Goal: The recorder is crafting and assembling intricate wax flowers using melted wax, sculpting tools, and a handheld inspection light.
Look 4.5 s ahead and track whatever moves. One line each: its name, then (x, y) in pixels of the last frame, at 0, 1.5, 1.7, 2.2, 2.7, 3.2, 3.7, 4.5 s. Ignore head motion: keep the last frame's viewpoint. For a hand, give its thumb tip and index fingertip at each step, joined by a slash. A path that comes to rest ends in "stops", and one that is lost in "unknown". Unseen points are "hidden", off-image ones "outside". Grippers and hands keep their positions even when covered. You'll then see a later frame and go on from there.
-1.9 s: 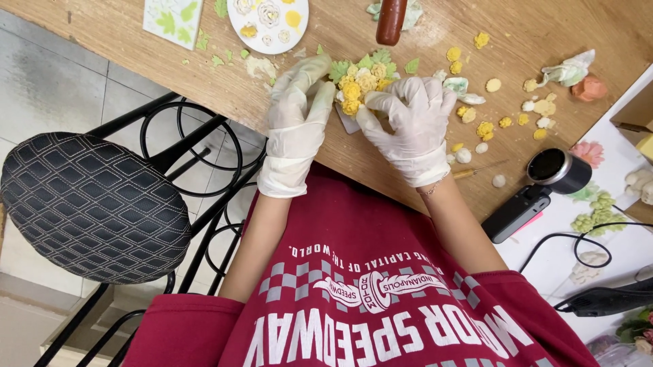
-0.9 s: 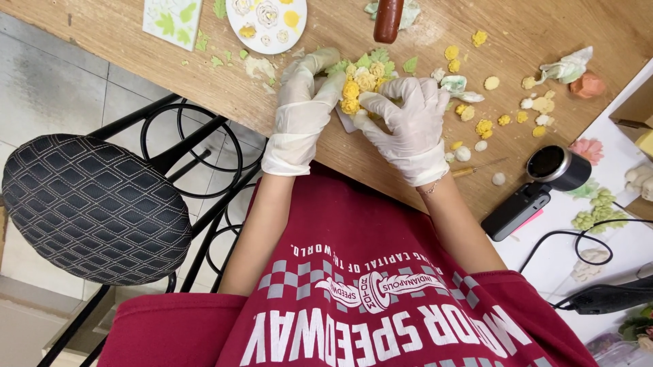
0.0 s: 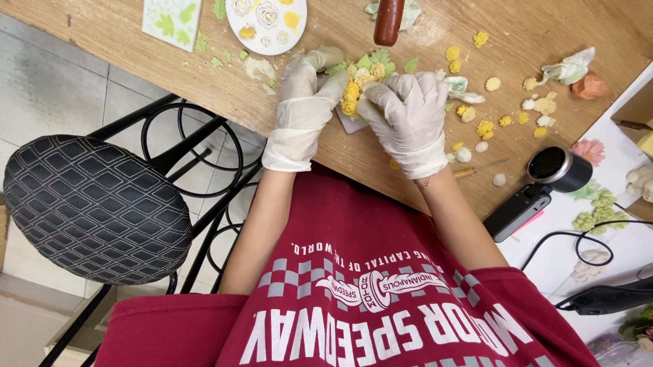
yellow wax flower arrangement with green leaves: (361, 83) (363, 84) (364, 87) (367, 85) (367, 84) (367, 86) (371, 91) (416, 100)
left hand: (345, 75)/(340, 58) (346, 75)/(339, 54) (344, 72)/(340, 53) (345, 72)/(341, 51) (346, 73)/(340, 52) (344, 73)/(340, 51) (345, 70)/(336, 38) (402, 64)/(391, 40)
right hand: (359, 102)/(370, 89) (358, 97)/(371, 91) (387, 94)/(390, 90) (373, 112)/(373, 100) (361, 104)/(372, 94) (379, 108)/(371, 95) (433, 114)/(439, 94) outside

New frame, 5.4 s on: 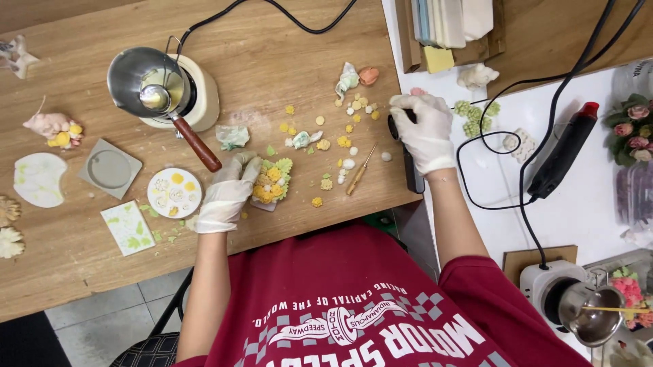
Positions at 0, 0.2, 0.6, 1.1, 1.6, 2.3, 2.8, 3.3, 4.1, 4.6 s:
yellow wax flower arrangement with green leaves: (270, 182) (270, 182) (270, 182) (270, 182) (274, 174) stops
left hand: (258, 159)/(252, 155) (253, 167)/(242, 151) (230, 219)/(217, 200) (239, 213)/(229, 199) (252, 180)/(245, 164) (259, 179)/(252, 161) (259, 179)/(252, 162) (244, 185)/(236, 166) (235, 223)/(226, 207) (226, 232)/(218, 217)
right hand: (394, 107)/(394, 99) (367, 110)/(372, 95) (367, 116)/(372, 101) (340, 119)/(340, 119) (289, 179)/(290, 182) (288, 176)/(292, 175) (285, 183)/(291, 182) (355, 163)/(360, 159) (283, 176)/(283, 166) (279, 167)/(276, 168)

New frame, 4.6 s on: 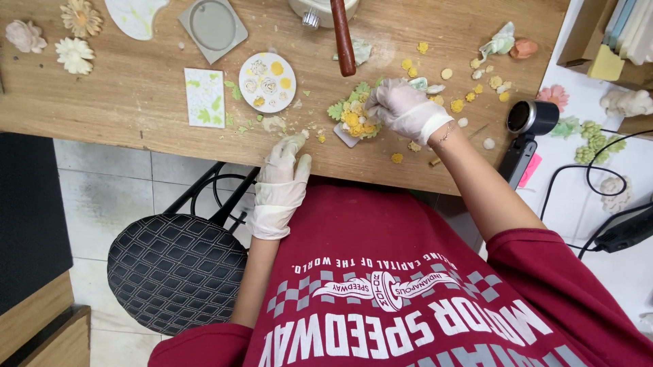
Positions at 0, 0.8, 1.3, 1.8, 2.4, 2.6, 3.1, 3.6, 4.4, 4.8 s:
left hand: (305, 158)/(302, 139) (356, 138)/(353, 116) (342, 142)/(341, 117) (335, 149)/(333, 122) (348, 141)/(344, 109) (350, 139)/(344, 110) (349, 138)/(345, 110) (350, 140)/(346, 112) (327, 160)/(326, 141) (300, 169)/(307, 158)
right hand: (375, 110)/(371, 110) (453, 128)/(461, 116) (371, 135)/(372, 123) (362, 131)/(368, 121) (356, 123)/(365, 123) (356, 124)/(367, 122) (358, 124)/(365, 124) (364, 121)/(370, 123) outside outside

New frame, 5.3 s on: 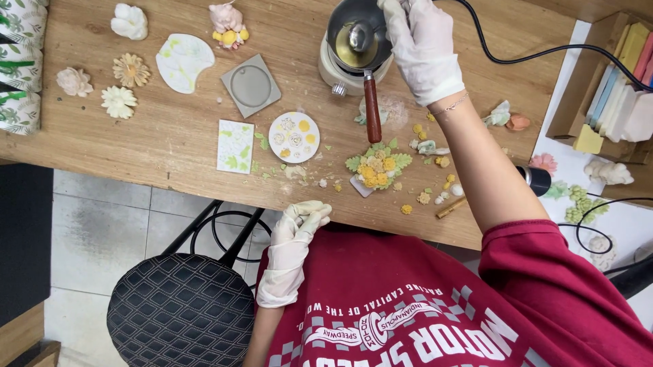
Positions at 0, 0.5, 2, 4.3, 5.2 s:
small metal ladle: (360, 37) (370, 39) (387, 175) hidden hidden
left hand: (316, 214)/(317, 205) (329, 216)/(327, 210) (348, 227)/(345, 222) (367, 180)/(365, 171) (349, 179)/(342, 166)
right hand: (388, 3)/(386, 5) (415, 35)/(410, 35) (406, 198)/(407, 181) (413, 80)/(411, 93) (377, 177)/(377, 180)

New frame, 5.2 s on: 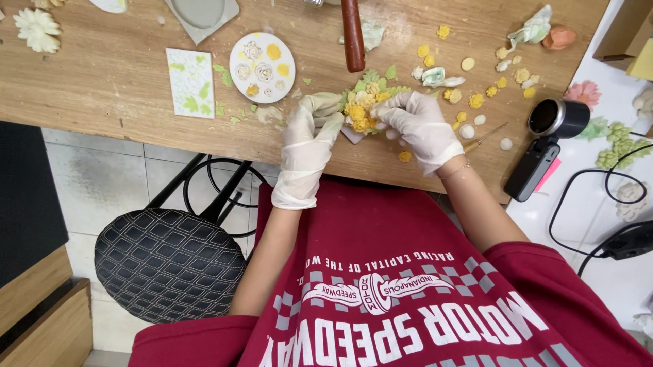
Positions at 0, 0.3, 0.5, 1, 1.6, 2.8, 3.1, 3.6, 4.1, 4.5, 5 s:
left hand: (341, 115)/(333, 98) (348, 124)/(340, 85) (353, 129)/(343, 86) (349, 128)/(342, 85) (349, 127)/(343, 87) (348, 125)/(343, 90) (349, 126)/(343, 89) (349, 127)/(343, 88) (350, 124)/(345, 88) (354, 127)/(350, 87) (358, 130)/(355, 88)
right hand: (378, 111)/(378, 115) (372, 113)/(372, 113) (369, 113)/(369, 111) (367, 113)/(371, 112) (373, 121)/(366, 108) (382, 131)/(364, 107) (386, 135)/(366, 107) (387, 132)/(366, 110) (405, 125)/(387, 94) (391, 127)/(371, 109) (399, 132)/(378, 112)

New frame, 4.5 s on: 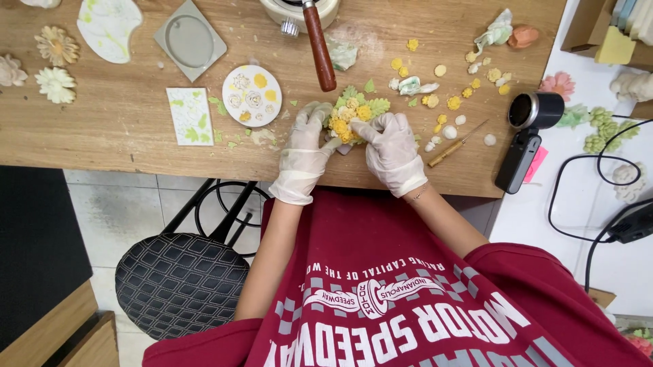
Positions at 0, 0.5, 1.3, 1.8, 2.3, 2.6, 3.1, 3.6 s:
left hand: (339, 143)/(330, 106) (343, 144)/(334, 107) (344, 146)/(336, 105) (353, 153)/(337, 97) (354, 152)/(344, 101) (355, 156)/(334, 97) (340, 161)/(316, 107) (333, 153)/(312, 110)
right hand: (373, 138)/(351, 124) (380, 142)/(357, 126) (366, 151)/(355, 124) (478, 143)/(482, 133) (455, 138)/(455, 132) (429, 108)/(426, 100) (344, 104)/(351, 97) (360, 80)/(359, 84)

